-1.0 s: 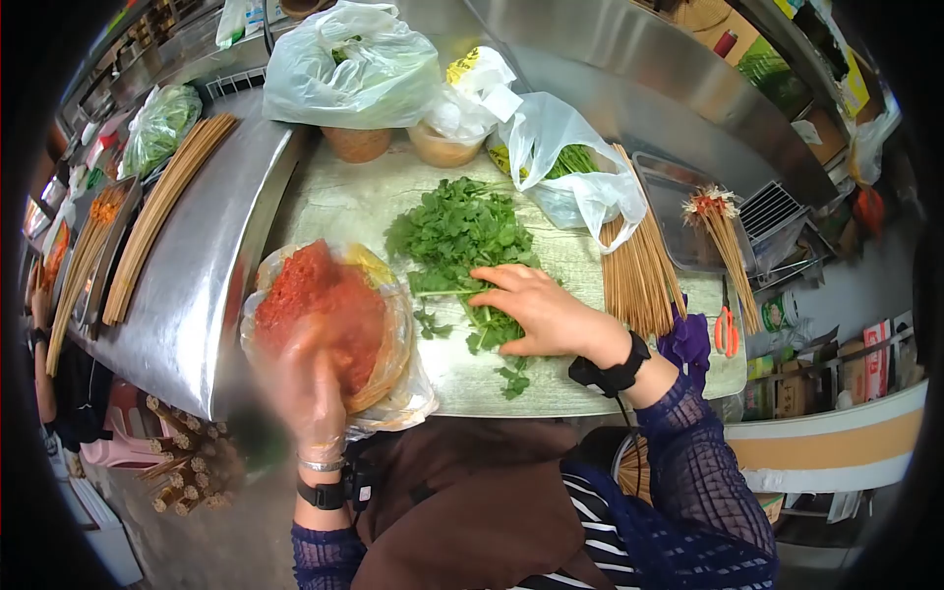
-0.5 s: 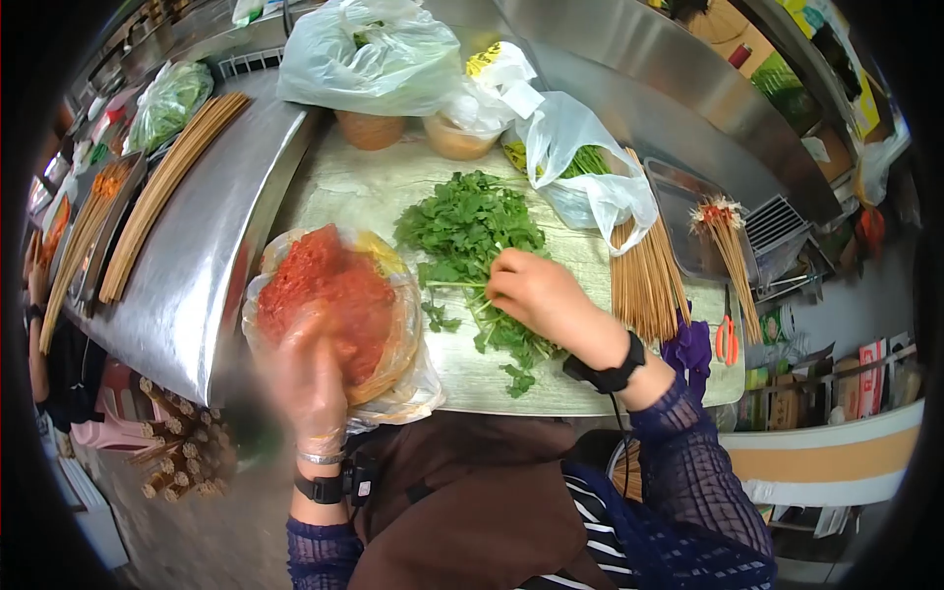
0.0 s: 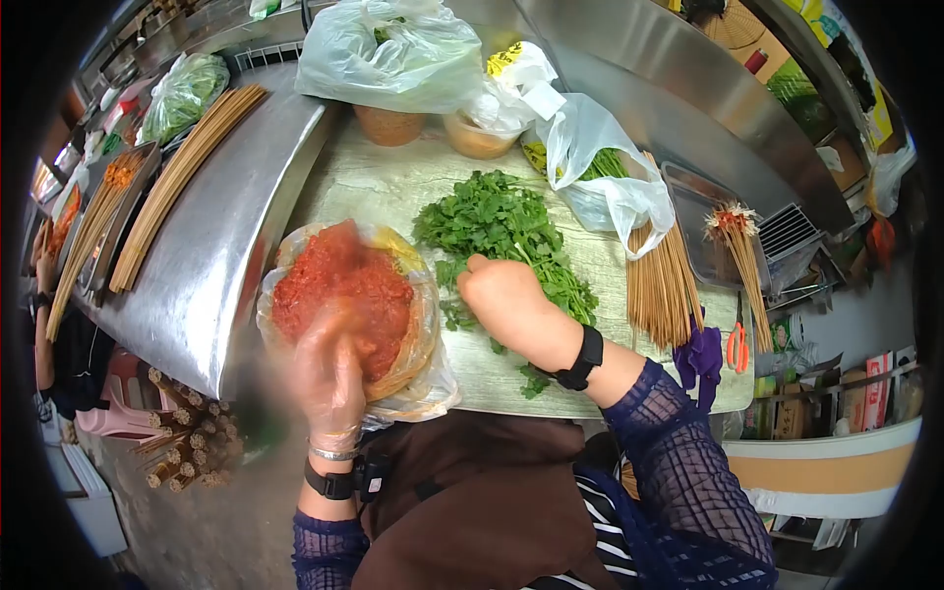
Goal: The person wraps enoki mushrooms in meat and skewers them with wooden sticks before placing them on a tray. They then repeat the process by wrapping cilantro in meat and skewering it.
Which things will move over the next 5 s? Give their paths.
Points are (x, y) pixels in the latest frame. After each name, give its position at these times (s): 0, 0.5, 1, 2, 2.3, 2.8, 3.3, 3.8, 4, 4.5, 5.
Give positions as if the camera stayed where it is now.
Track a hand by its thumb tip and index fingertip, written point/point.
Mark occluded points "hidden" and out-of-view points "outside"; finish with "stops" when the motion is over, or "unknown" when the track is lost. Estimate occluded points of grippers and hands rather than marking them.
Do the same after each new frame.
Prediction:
cilantro sprig: (454, 280) (580, 238) (590, 240) (534, 288) (515, 308) (492, 342) (483, 353) (485, 336) (501, 324) (491, 336) (484, 336)
left hand: (347, 342)/(344, 315) (342, 343)/(341, 318) (344, 345)/(345, 320) (484, 323)/(489, 282) (473, 314)/(478, 295) (458, 325)/(453, 300) (451, 336)/(446, 317) (448, 337)/(443, 320) (463, 339)/(458, 329) (470, 355)/(462, 344) (472, 368)/(464, 318)
right hand: (483, 293)/(476, 290) (603, 217)/(596, 215) (631, 207)/(624, 181) (597, 285)/(596, 275) (567, 309)/(568, 299) (539, 340)/(545, 329) (538, 350)/(532, 341) (536, 334)/(535, 313) (550, 348)/(557, 312) (510, 349)/(501, 332) (521, 337)/(523, 325)

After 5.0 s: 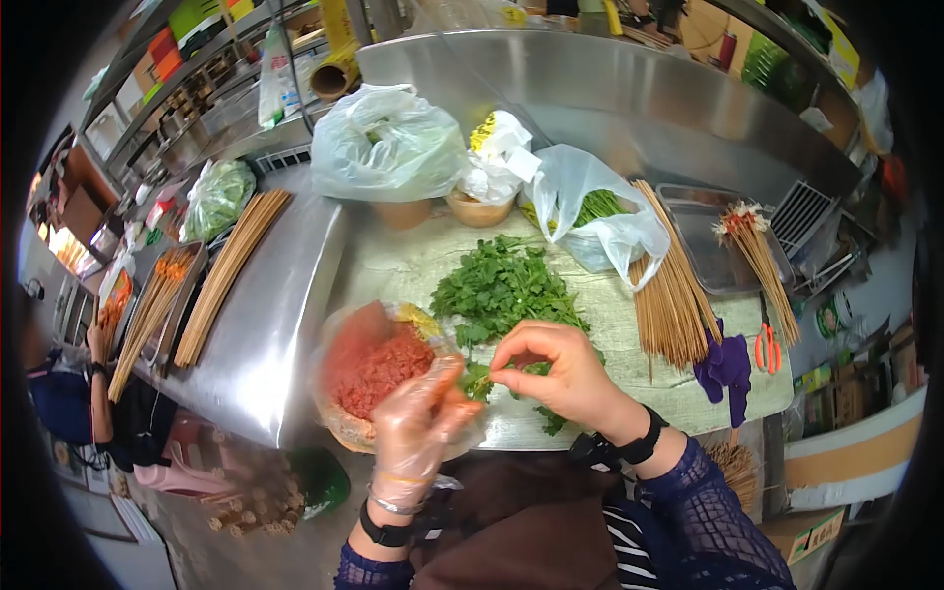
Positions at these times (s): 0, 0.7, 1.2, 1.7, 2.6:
cilantro sprig: (475, 381) (468, 378) (476, 415) (501, 414) (502, 415)
left hand: (470, 407)/(457, 368) (447, 388)/(440, 380) (454, 425)/(451, 413) (363, 390)/(362, 378) (373, 368)/(368, 359)
right hand: (500, 377)/(501, 368) (486, 400)/(474, 348) (496, 411)/(491, 403) (516, 415)/(514, 408) (516, 419)/(514, 413)

